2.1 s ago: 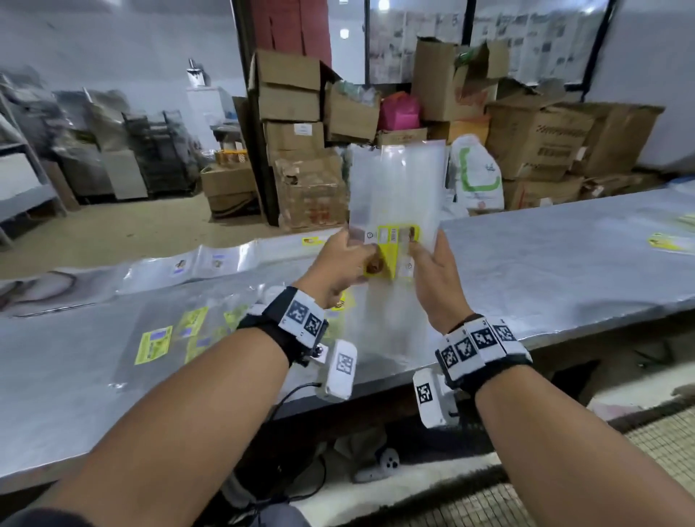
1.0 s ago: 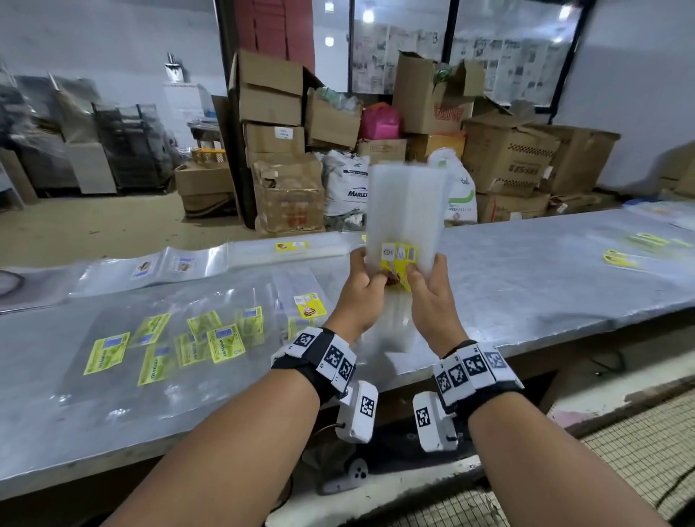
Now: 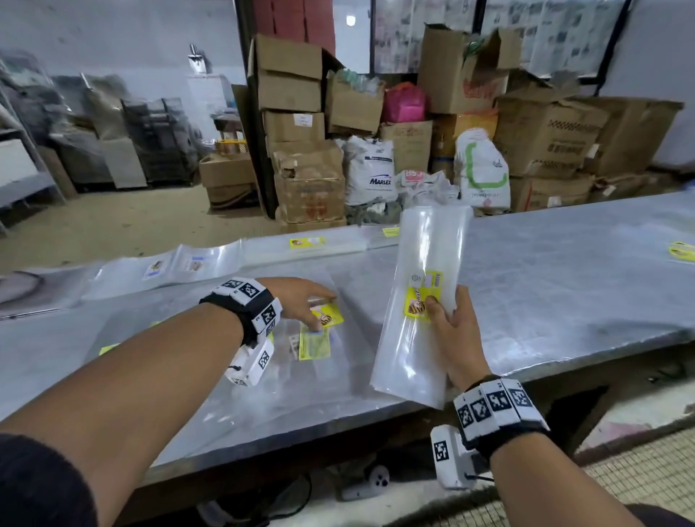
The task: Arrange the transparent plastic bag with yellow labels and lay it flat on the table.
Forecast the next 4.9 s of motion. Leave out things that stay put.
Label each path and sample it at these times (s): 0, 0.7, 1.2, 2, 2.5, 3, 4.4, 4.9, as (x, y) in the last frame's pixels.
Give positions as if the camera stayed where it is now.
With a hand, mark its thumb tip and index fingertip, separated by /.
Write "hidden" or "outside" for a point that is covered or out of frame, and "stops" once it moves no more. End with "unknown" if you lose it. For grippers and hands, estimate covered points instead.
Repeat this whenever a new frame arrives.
stack of clear bags with yellow labels: (421, 302) (422, 301) (427, 299) (374, 198) (368, 256) (374, 262) (283, 213) (277, 180)
clear bag with yellow label: (326, 315) (345, 301) (328, 235) hidden hidden hidden hidden hidden
left hand: (322, 326)/(332, 292) (351, 324)/(348, 298) (327, 234)/(312, 235) (362, 199)/(348, 175) (353, 280)/(353, 261) (355, 297)/(354, 280) (215, 180)/(215, 152) (199, 176)/(200, 158)
right hand: (429, 300)/(433, 295) (430, 300)/(434, 296) (435, 295)/(439, 292) (391, 210)/(396, 185) (383, 265)/(379, 256) (391, 289)/(390, 287) (387, 229)/(397, 211) (375, 156)/(373, 149)

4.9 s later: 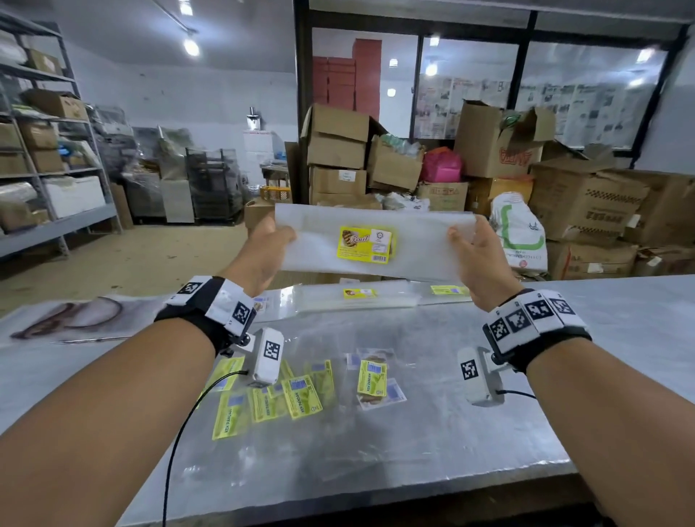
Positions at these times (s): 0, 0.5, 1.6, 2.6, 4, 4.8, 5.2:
stack of clear bags with yellow labels: (369, 243) (358, 271) (360, 282) (354, 298) stops
bunch of clear bags with yellow-green labels: (301, 397) (301, 397) (301, 397) (301, 397) (270, 398) (275, 383) (282, 351)
left hand: (295, 233)/(296, 217) (309, 273)/(303, 255) (318, 280)/(307, 270) (251, 435)/(240, 401) (249, 420)/(228, 407) (270, 414)/(240, 408) (267, 381)/(269, 367)
right hand: (452, 227)/(451, 221) (409, 248)/(412, 240) (397, 266)/(402, 265) (297, 422)/(325, 406) (322, 402)/(345, 384) (330, 407)/(343, 388) (338, 367)/(342, 387)

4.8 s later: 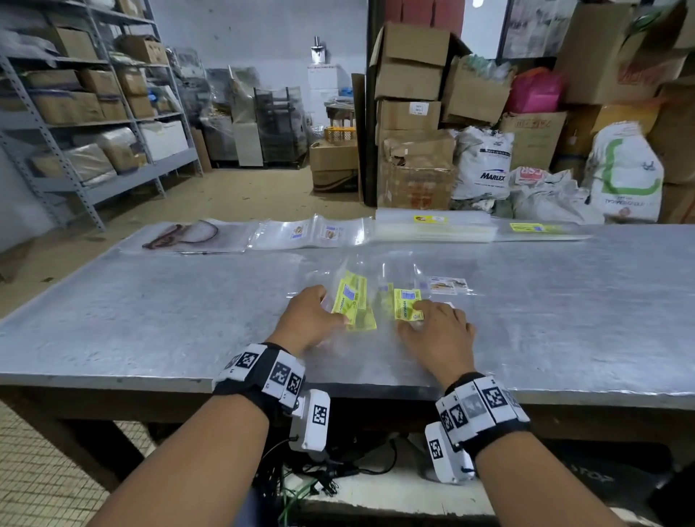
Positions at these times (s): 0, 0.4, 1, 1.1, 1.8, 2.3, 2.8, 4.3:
bunch of clear bags with yellow-green labels: (351, 297) (358, 268) (395, 279) (407, 282) (416, 302) (418, 300) (420, 276) (469, 291)
clear bag with yellow-green label: hidden hidden hidden hidden (350, 310) (366, 277) hidden hidden
left hand: (348, 319)/(323, 310) (347, 290)/(349, 278) (389, 311)/(379, 294) (377, 301)/(369, 293) (352, 319)/(328, 316) (361, 288)/(358, 282) (413, 286)/(413, 270) (392, 320)/(368, 301)
right hand: (402, 319)/(414, 306) (413, 283)/(414, 304) (408, 263)/(402, 270) (423, 265)/(419, 274) (429, 289)/(428, 300) (431, 285)/(425, 295) (445, 262)/(434, 275) (491, 290)/(489, 293)

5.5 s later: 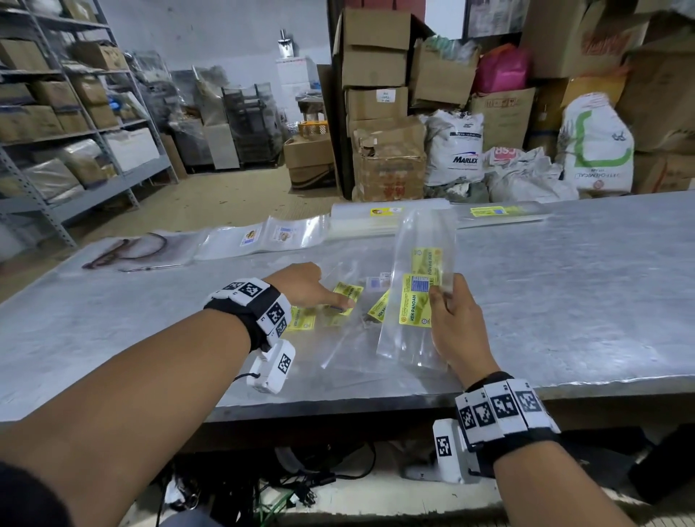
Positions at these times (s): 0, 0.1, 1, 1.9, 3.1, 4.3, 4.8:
bunch of clear bags with yellow-green labels: (419, 288) (419, 288) (420, 289) (374, 258) (185, 223) (112, 289) (134, 296)
few clear bags with yellow-green labels: (345, 298) (350, 295) (343, 294) (327, 244) hidden hidden hidden
left hand: (354, 302)/(321, 276) (365, 305)/(328, 282) (310, 295)/(329, 279) (305, 275)/(305, 247) (167, 255)/(156, 234) (95, 308)/(95, 300) (130, 316)/(122, 306)
right hand: (435, 287)/(435, 292) (436, 287)/(437, 293) (436, 289)/(436, 293) (391, 253)/(379, 253) (187, 222)/(187, 205) (131, 297)/(128, 292) (177, 298)/(204, 278)

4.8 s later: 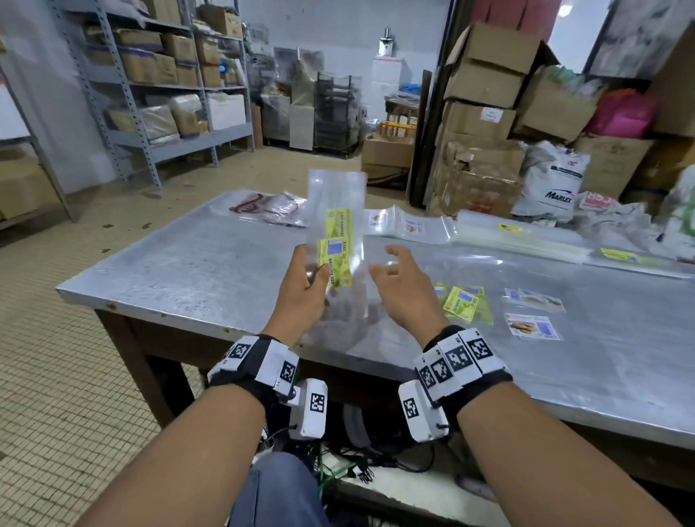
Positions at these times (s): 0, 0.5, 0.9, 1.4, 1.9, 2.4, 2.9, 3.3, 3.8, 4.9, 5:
bunch of clear bags with yellow-green labels: (337, 248) (344, 259) (340, 257) (338, 255) (339, 256) (340, 258) (340, 258) (341, 258) (337, 258) (310, 248) (309, 251)
few clear bags with yellow-green labels: (462, 302) (456, 305) (445, 302) (429, 304) (443, 293) (445, 279) (452, 265) (450, 255) (423, 195) hidden hidden
left hand: (328, 264)/(326, 254) (334, 274)/(331, 263) (330, 272)/(327, 260) (327, 271)/(324, 260) (327, 271)/(325, 258) (329, 272)/(326, 259) (329, 272)/(326, 262) (330, 272)/(326, 262) (327, 271)/(324, 265) (302, 258)/(295, 237) (298, 262)/(292, 247)
right hand: (375, 260)/(387, 248) (442, 336)/(451, 303) (439, 313)/(457, 309) (417, 304)/(443, 284) (435, 306)/(440, 280) (434, 290)/(455, 273) (447, 267)/(451, 259) (447, 254)/(465, 249) (412, 192)/(421, 182) (314, 228)/(325, 211) (317, 240)/(326, 223)

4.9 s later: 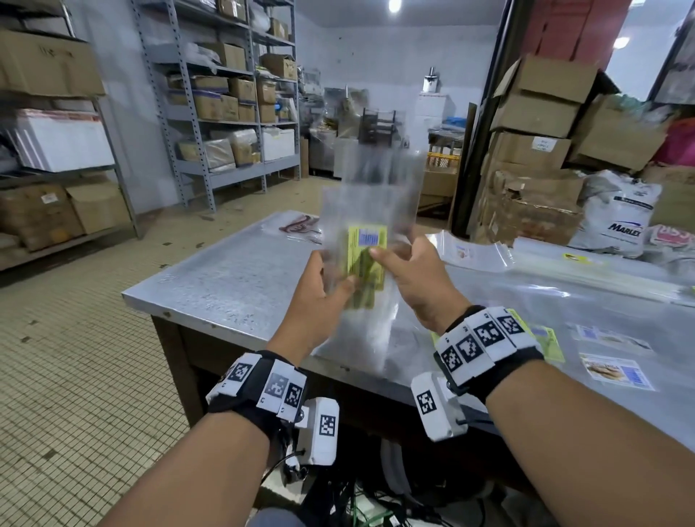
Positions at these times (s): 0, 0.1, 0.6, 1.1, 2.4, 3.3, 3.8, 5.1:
bunch of clear bags with yellow-green labels: (363, 266) (361, 269) (363, 270) (363, 232) (359, 285) (361, 287) (359, 286) (365, 261)
few clear bags with yellow-green labels: hidden hidden (513, 324) (513, 324) (457, 325) (452, 316) (453, 280) hidden
left hand: (354, 275)/(348, 254) (349, 280)/(343, 264) (351, 269)/(346, 250) (348, 254)/(347, 233) (345, 296)/(345, 285) (346, 296)/(346, 287) (343, 295)/(343, 286) (349, 282)/(355, 257)
right hand: (368, 246)/(379, 228) (370, 258)/(379, 242) (379, 256)/(378, 246) (381, 252)/(380, 247) (451, 343)/(465, 329) (445, 329)/(452, 324) (447, 276)/(450, 265) (372, 264)/(382, 252)

